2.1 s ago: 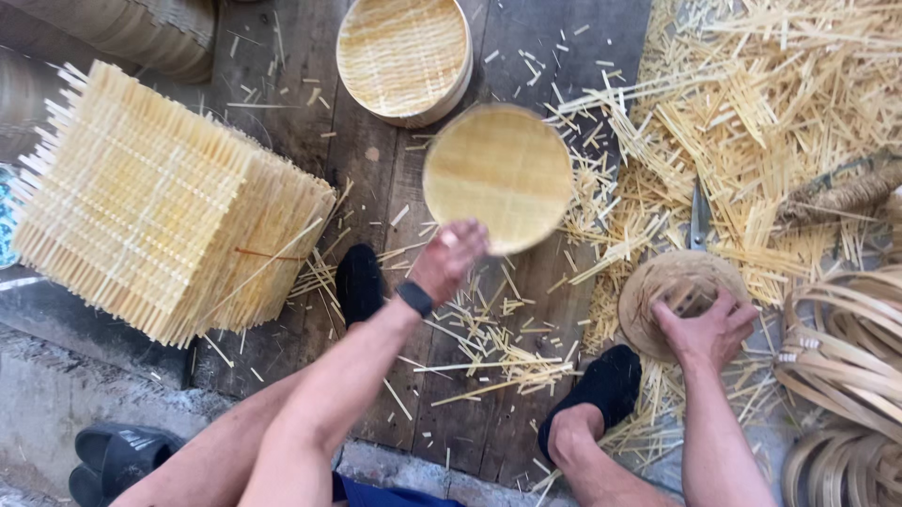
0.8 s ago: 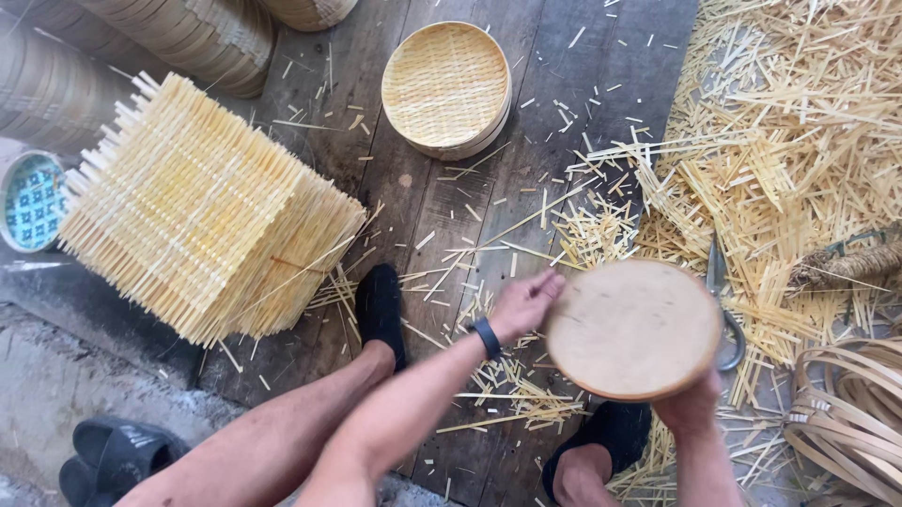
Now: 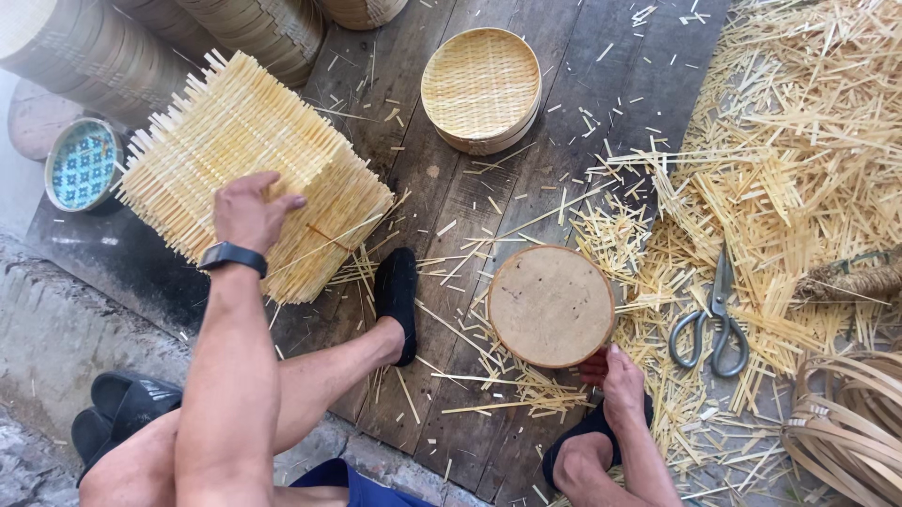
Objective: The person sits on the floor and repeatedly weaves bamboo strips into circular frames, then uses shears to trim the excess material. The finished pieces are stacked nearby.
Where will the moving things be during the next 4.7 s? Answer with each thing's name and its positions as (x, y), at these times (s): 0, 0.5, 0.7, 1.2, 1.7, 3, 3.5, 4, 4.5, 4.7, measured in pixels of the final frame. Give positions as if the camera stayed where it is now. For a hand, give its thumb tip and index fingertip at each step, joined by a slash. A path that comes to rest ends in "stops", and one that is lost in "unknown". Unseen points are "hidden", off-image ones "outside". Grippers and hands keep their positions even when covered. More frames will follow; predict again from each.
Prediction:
woven bamboo mat: (225, 162) (535, 245) (559, 283) (557, 292) (555, 282) (555, 291) stops
thin bamboo hoop: hidden hidden hidden hidden outside outside outside (786, 382) (651, 293) (662, 305)
thin bamboo hoop: hidden hidden hidden hidden hidden outside outside (728, 347) (732, 331) (733, 325)
left hand: (298, 198)/(274, 172) (502, 319)/(529, 300) (541, 350)/(551, 324) (501, 267)/(496, 264) (489, 259)/(481, 249) (483, 233)/(462, 211) (539, 245)/(524, 221) (669, 274)/(680, 283) (568, 221)/(582, 225) (574, 233)/(588, 239)
right hand: (615, 346)/(591, 352) (648, 326)/(616, 316) (611, 319)/(617, 313) (615, 331)/(621, 323) (639, 333)/(658, 327) outside outside (757, 495)/(756, 477) (814, 354)/(830, 339) (804, 322)/(781, 302)

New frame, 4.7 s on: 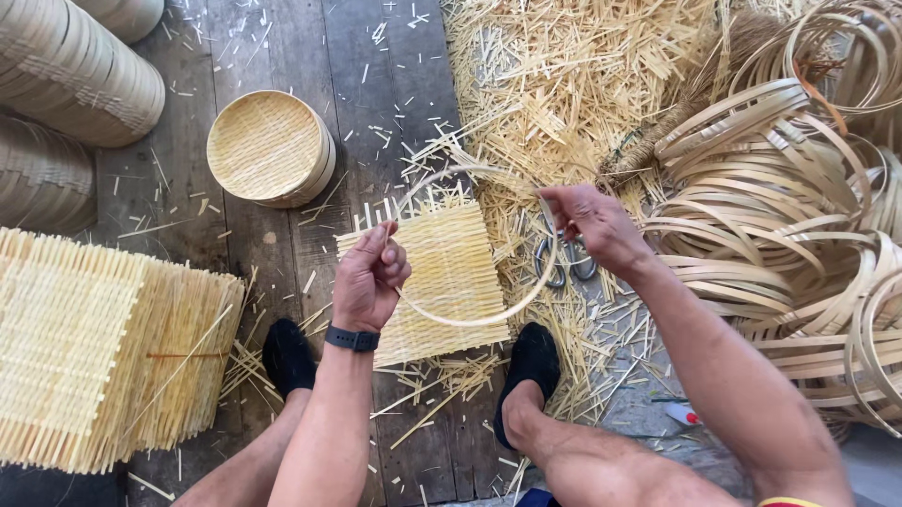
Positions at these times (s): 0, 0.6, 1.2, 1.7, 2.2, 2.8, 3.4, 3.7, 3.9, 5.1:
woven bamboo mat: (427, 282) (427, 282) (427, 282) (427, 282) (427, 282) (427, 282) (427, 282) (427, 282) (427, 282) (415, 266)
thin bamboo hoop: (472, 245) (395, 177) (412, 278) (398, 266) (412, 278) (421, 288) (424, 291) (415, 290) (413, 290) (414, 273)
left hand: (378, 230)/(394, 228) (314, 258)/(344, 239) (327, 264)/(341, 275) (328, 281)/(330, 274) (359, 296)/(349, 286) (368, 304)/(357, 297) (371, 304)/(368, 304) (361, 308)/(360, 306) (357, 308)/(339, 301) (393, 227)/(391, 223)
right hand: (562, 197)/(547, 191) (495, 157)/(489, 179) (463, 193)/(467, 222) (462, 250)/(466, 239) (467, 261)/(470, 253) (474, 267)/(478, 258) (478, 270)/(484, 272) (472, 271)/(483, 267) (470, 270)/(483, 255) (397, 341)/(386, 297)

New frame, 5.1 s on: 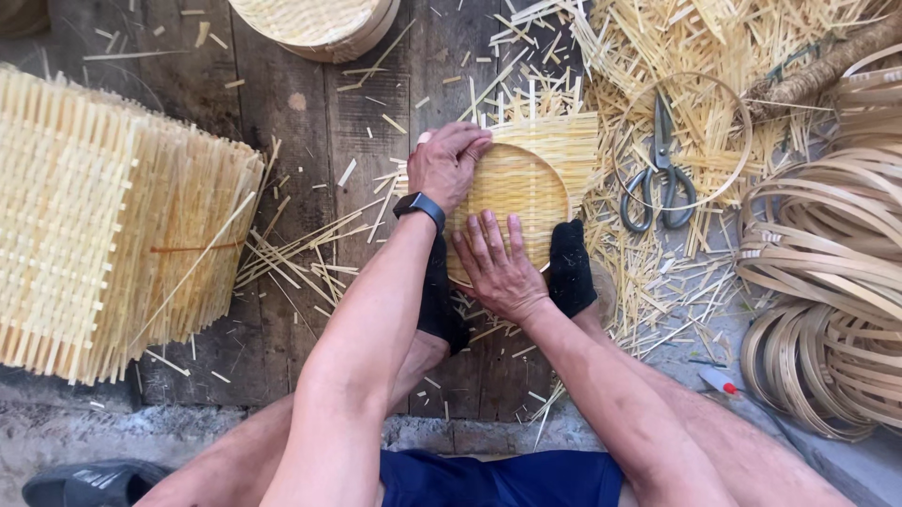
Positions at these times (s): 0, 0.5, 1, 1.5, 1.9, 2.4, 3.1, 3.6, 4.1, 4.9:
round wooden mold with handle: hidden hidden hidden hidden hidden hidden hidden (491, 227) (489, 215) (521, 223)
woven bamboo mat: (505, 201) (505, 206) (501, 217) (502, 219) (498, 225) (508, 222) (506, 201) (516, 178) (504, 172) (525, 170)
large metal shears: (660, 166) (660, 166) (660, 166) (660, 166) (660, 166) (660, 166) (660, 166) (659, 171) (643, 172) (596, 215)
left hand: (490, 141)/(486, 133) (491, 144)/(488, 131) (489, 135)/(485, 139) (487, 133)/(475, 130) (428, 184)/(422, 183) (439, 166)/(412, 152) (511, 191)/(493, 159) (449, 277)/(447, 254) (527, 223)/(474, 177) (538, 254)/(515, 173)
right hand: (457, 281)/(458, 230) (466, 267)/(456, 233) (519, 161)/(519, 141) (520, 114)/(503, 112) (436, 161)/(467, 151) (467, 235)/(477, 167) (595, 258)/(588, 229) (656, 223)/(667, 209) (663, 187)/(700, 166) (609, 244)/(645, 225)

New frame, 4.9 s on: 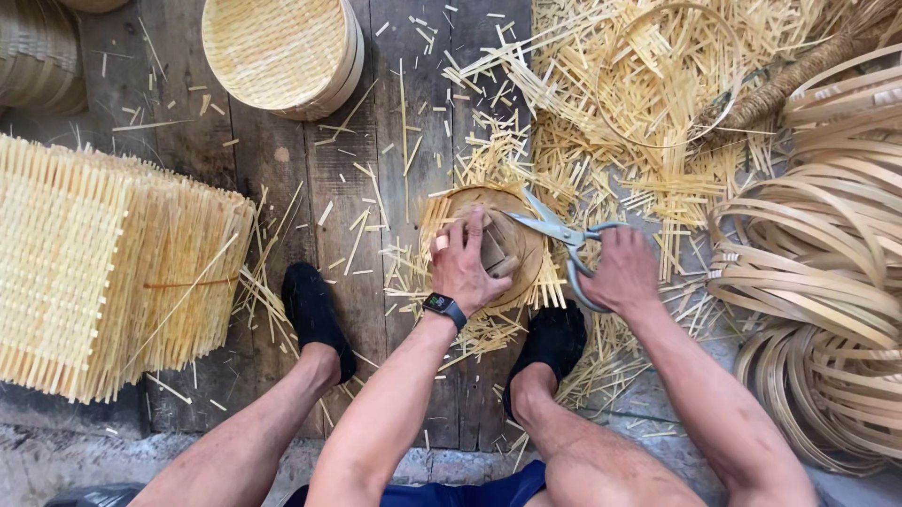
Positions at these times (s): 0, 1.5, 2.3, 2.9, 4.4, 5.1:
round wooden mold with handle: (486, 249) (486, 256) (482, 257) (476, 257) (471, 259) (470, 264)
woven bamboo mat: (486, 201) (484, 207) (483, 211) (477, 211) (471, 205) (469, 213)
large metal shears: (571, 239) (571, 221) (577, 232) (546, 220) (539, 218) (549, 223)
left hand: (505, 277)/(473, 205) (488, 291)/(490, 213) (469, 288)/(503, 224) (507, 273)/(447, 216) (484, 287)/(462, 217) (457, 296)/(504, 243)
right hand: (577, 266)/(611, 246) (586, 226)/(603, 217) (572, 248)/(606, 225) (577, 232)/(594, 219) (568, 228)/(588, 214) (577, 222)/(593, 217)

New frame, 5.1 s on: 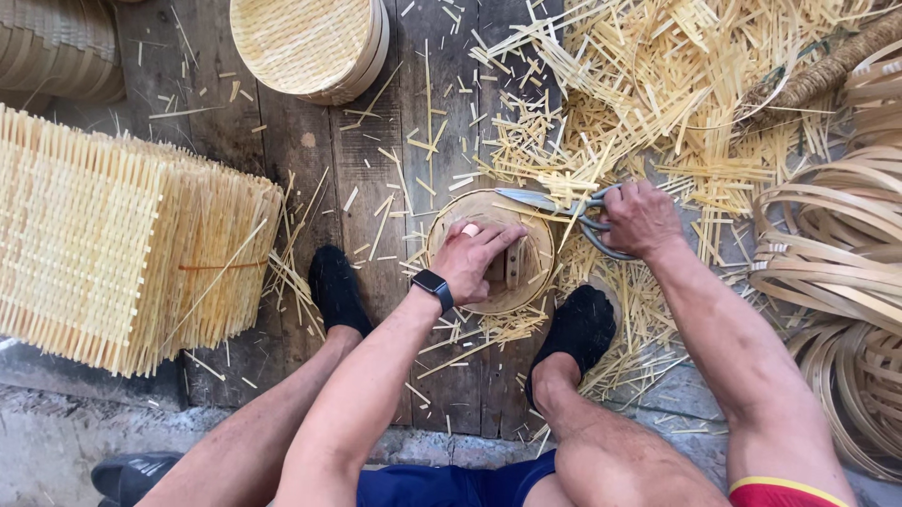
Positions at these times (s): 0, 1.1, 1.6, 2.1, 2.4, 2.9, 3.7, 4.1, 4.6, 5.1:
round wooden mold with handle: (490, 251) (504, 268) (507, 261) (506, 261) (505, 260) (502, 263) (509, 259) (512, 253) (512, 225) (526, 224)
woven bamboo mat: (490, 199) (528, 222) (513, 209) (508, 208) (507, 208) (516, 212) (514, 206) (514, 199) (514, 171) (509, 214)
large metal shears: (575, 210) (648, 178) (648, 178) (641, 227) (584, 229) (647, 202) (606, 156) stops
left hand: (477, 283)/(526, 230) (519, 209)/(513, 202) (465, 213)/(438, 199) (513, 307)/(524, 225) (508, 309)/(529, 227) (496, 204)/(487, 194) (453, 218)/(449, 227) (457, 239)/(448, 235) (480, 273)/(485, 272) (483, 259)/(472, 231)
right hand: (604, 209)/(622, 204) (553, 252)/(560, 250) (618, 234)/(638, 226) (639, 266)/(658, 257) (594, 252)/(624, 230) (625, 241)/(652, 218) (566, 266)/(572, 261) (568, 262)/(571, 256) (549, 265)/(546, 266) (513, 283)/(569, 209)

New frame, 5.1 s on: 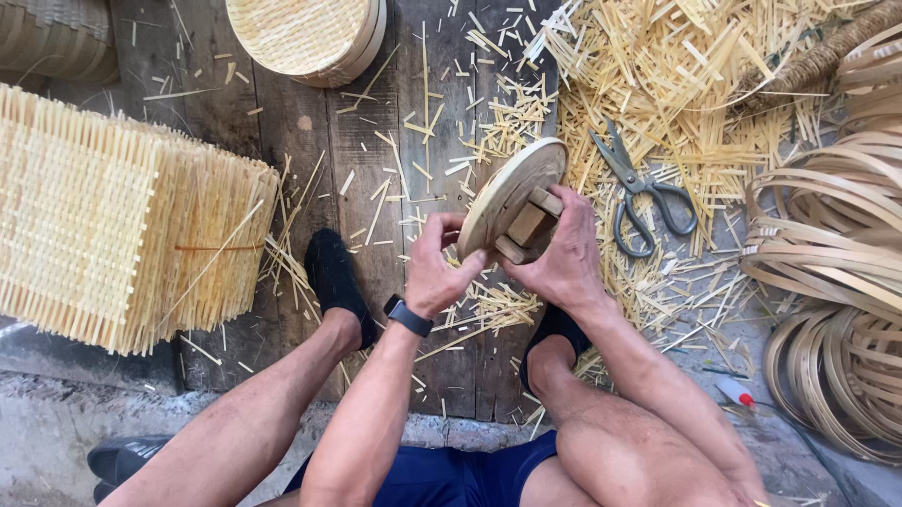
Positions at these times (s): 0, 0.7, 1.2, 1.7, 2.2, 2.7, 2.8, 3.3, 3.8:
round wooden mold with handle: (517, 204) (621, 183) (658, 219) (660, 215) (664, 217) (594, 194) (552, 206) (513, 219) (506, 201)
woven bamboo mat: (500, 193) (467, 201) (454, 189) outside outside outside stops
thin bamboo hoop: hidden (466, 201) (453, 188) outside outside outside stops
woven bamboo mat: (70, 218) (70, 218) (70, 218) (70, 218) (70, 218) (70, 218) (70, 218) (70, 218) (65, 253)
left hand: (475, 240)/(464, 212) (407, 164)/(420, 178) (492, 249)/(496, 224) (323, 60)/(341, 44) (326, 62)/(335, 43) (396, 110)/(384, 87) (460, 163)/(456, 157) (316, 193)/(270, 165) (93, 260)/(88, 250)
right hand: (505, 264)/(560, 186) (611, 222)/(671, 163) (626, 232)/(689, 179) (626, 229)/(695, 173) (627, 234)/(698, 173) (612, 214)/(640, 157) (616, 198)/(591, 161) (562, 224)/(553, 221) (563, 222)/(551, 222)

